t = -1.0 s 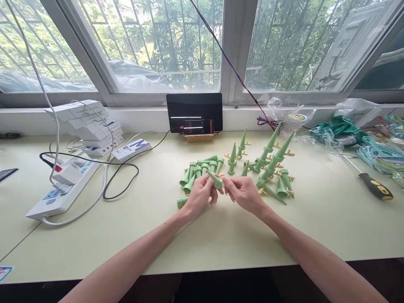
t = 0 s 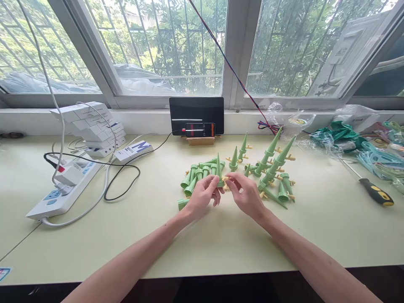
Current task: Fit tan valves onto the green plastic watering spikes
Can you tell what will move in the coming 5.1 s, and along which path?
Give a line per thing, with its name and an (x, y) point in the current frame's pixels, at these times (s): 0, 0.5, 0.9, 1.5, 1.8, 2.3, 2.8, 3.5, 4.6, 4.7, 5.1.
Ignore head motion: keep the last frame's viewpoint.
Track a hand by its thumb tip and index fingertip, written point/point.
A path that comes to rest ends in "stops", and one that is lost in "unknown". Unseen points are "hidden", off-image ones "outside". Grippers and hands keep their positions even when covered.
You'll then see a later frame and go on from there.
green plastic watering spike: (219, 173) (219, 173) (219, 175) (218, 179) (218, 179) (218, 179) (220, 187) (218, 205) stops
small tan valve: (225, 180) (226, 180) (227, 181) (227, 183) (227, 183) (227, 183) (225, 184) (224, 198) stops
left hand: (220, 176)/(222, 186) (222, 181)/(223, 185) (223, 183)/(223, 186) (226, 184)/(228, 180) (225, 185)/(227, 178) (225, 184)/(227, 183) (218, 185)/(227, 178) (218, 180)/(220, 181) (212, 174)/(213, 175) stops
right hand: (227, 181)/(224, 181) (231, 180)/(227, 184) (231, 182)/(230, 193) (230, 184)/(233, 195) (230, 184)/(232, 195) (229, 182)/(232, 194) (225, 180)/(230, 193) (223, 195)/(231, 202) (232, 184)/(232, 184) (233, 186)/(232, 185) (232, 187)/(235, 189)

